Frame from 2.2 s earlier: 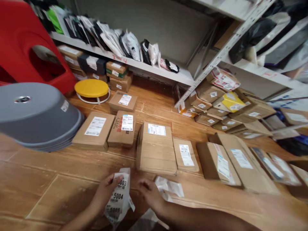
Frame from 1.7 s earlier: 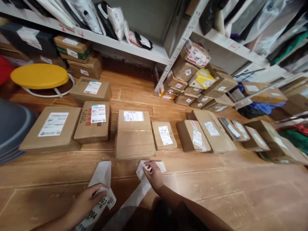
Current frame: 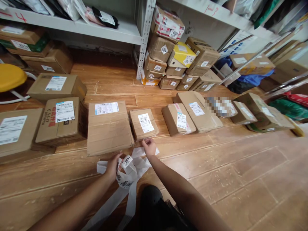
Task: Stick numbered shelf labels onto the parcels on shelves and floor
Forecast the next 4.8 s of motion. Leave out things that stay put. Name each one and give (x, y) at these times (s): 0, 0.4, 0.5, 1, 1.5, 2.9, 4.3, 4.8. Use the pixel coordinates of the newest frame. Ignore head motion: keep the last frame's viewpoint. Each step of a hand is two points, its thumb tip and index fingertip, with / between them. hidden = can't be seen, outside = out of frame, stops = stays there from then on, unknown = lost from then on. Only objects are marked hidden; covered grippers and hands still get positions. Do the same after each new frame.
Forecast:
strip of numbered labels on backing paper: (125, 176) (126, 176) (127, 178) (122, 158) (121, 158) (121, 159) (124, 157) (125, 154)
left hand: (123, 152)/(121, 158) (129, 155)/(129, 160) (134, 157)/(134, 158) (139, 143)/(143, 136) (139, 144)/(142, 138) (138, 144)/(142, 138) (141, 142)/(143, 133) (139, 142)/(143, 130)

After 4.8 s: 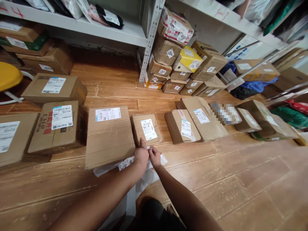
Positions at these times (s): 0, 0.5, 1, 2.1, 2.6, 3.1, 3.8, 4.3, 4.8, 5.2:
strip of numbered labels on backing paper: (126, 164) (125, 164) (126, 166) (129, 166) (126, 165) (89, 163) outside outside (3, 161) (36, 148)
white number label 5001: hidden hidden hidden hidden hidden hidden outside (7, 128) (22, 125) (36, 106)
left hand: (141, 151)/(146, 137) (141, 151)/(146, 139) (143, 150)/(145, 137) (147, 147)/(148, 143) (160, 141)/(160, 131) (117, 146)/(121, 134) outside/(12, 135) (8, 133)/(19, 132) (23, 130)/(29, 129) (35, 108)/(39, 109)
right hand: (149, 149)/(149, 153) (148, 149)/(150, 153) (148, 148)/(148, 150) (150, 154)/(145, 156) (144, 144)/(142, 146) (131, 133)/(130, 133) outside/(29, 126) (13, 124)/(27, 124) (13, 126)/(38, 124) (46, 106)/(43, 105)

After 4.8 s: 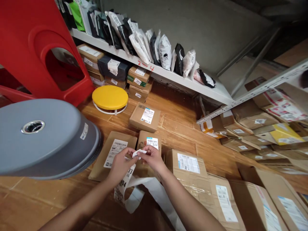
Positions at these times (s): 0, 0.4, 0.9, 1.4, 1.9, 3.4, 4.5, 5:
strip of numbered labels on backing paper: (124, 184) (124, 166) (120, 163) (116, 173) (112, 183) outside outside (162, 228)
white number label 5001: (140, 153) (134, 127) (135, 126) (137, 125) (137, 123) (137, 123) hidden hidden
left hand: (137, 156)/(136, 154) (132, 129)/(132, 129) (133, 127)/(141, 119) (132, 123)/(139, 119) (142, 154)/(139, 157) (174, 218)/(170, 203) (174, 218)/(169, 201) (181, 211)/(176, 193)
right hand: (136, 153)/(144, 153) (137, 128)/(136, 127) (139, 127)/(138, 123) (140, 126)/(144, 122) (177, 177)/(179, 183) (181, 229)/(173, 220) (184, 219)/(178, 211) (183, 215)/(178, 208)

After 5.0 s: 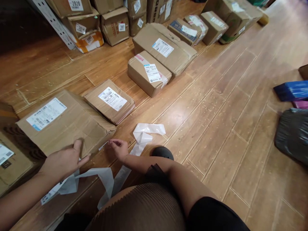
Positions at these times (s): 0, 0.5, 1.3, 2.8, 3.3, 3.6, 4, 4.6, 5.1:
strip of numbered labels on backing paper: (60, 188) (58, 188) (58, 189) (79, 185) (81, 185) (82, 186) (88, 179) (96, 172) (107, 178)
small white number label: (104, 146) (104, 145) (107, 145) (132, 110) (132, 109) hidden hidden hidden hidden
white number label 5003: hidden hidden hidden hidden hidden (93, 174) (93, 168) (98, 143) (109, 162)
white number label 5004: hidden hidden hidden hidden hidden hidden (85, 183) (99, 163) (108, 174)
white number label 5005: hidden hidden hidden hidden hidden hidden hidden (98, 174) (106, 177)
left hand: (87, 150)/(79, 144) (87, 151)/(80, 145) (89, 150)/(82, 145) (104, 154)/(98, 155) (109, 154)/(101, 157) (110, 160)/(99, 157) (105, 149)/(97, 153) (97, 141)/(99, 140) (104, 158)/(107, 165)
right hand: (109, 141)/(107, 141) (110, 141)/(107, 141) (105, 143)/(112, 143) (125, 114)/(133, 106) (128, 118)/(129, 118) (138, 108)/(134, 108) (129, 115)/(129, 118) (97, 150)/(104, 142) (107, 160)/(115, 157)

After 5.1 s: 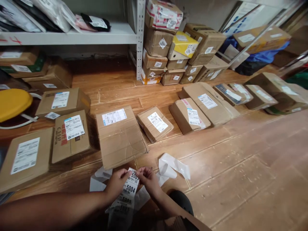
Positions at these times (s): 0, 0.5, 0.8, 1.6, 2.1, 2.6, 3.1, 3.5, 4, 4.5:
strip of numbered labels on backing paper: (128, 192) (132, 191) (133, 188) (133, 185) (106, 195) (106, 193) (78, 188) (64, 182) (72, 194) (71, 209)
white number label 5003: (134, 176) (135, 170) (136, 167) (139, 165) hidden hidden hidden hidden hidden hidden
white number label 5004: (130, 189) (135, 182) (137, 179) (136, 175) (122, 173) (105, 170) (83, 167) (64, 169) (70, 177) (85, 159)
white number label 5005: (133, 190) (132, 196) (133, 193) (133, 188) (120, 187) (103, 186) (82, 184) (68, 180) (70, 188) (76, 195)
left hand: (134, 170)/(130, 178) (137, 171)/(132, 176) (139, 172)/(139, 175) (139, 176)/(138, 178) (125, 179)/(120, 181) (125, 181)/(123, 179) (79, 171)/(82, 186) (52, 168)/(72, 164) (68, 175)/(76, 179) (73, 188)/(77, 196)
right hand: (135, 173)/(137, 174) (139, 169)/(140, 171) (141, 164)/(141, 166) (142, 161)/(142, 164) (134, 161)/(136, 163) (138, 163)/(137, 164) (76, 171)/(89, 165) (56, 169)/(72, 162) (72, 172)/(78, 172) (87, 156)/(92, 157)

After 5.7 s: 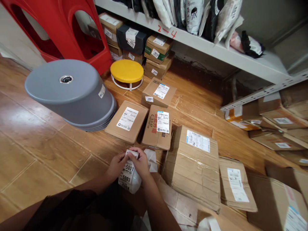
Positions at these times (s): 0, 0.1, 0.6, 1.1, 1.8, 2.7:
strip of numbered labels on backing paper: (128, 173) (125, 168) (126, 166) (119, 166) (97, 167) (111, 156)
white number label 5005: (132, 154) (128, 153) (129, 151) (123, 151) (120, 144) hidden
left hand: (131, 153)/(131, 159) (129, 151)/(129, 154) (128, 147)/(126, 151) (124, 150)/(122, 154) (112, 153)/(109, 155) (116, 149)/(113, 152)
right hand: (129, 153)/(129, 150) (130, 152)/(131, 151) (134, 149)/(134, 149) (128, 150)/(128, 151) (124, 143)/(122, 145) (126, 149)/(125, 145)

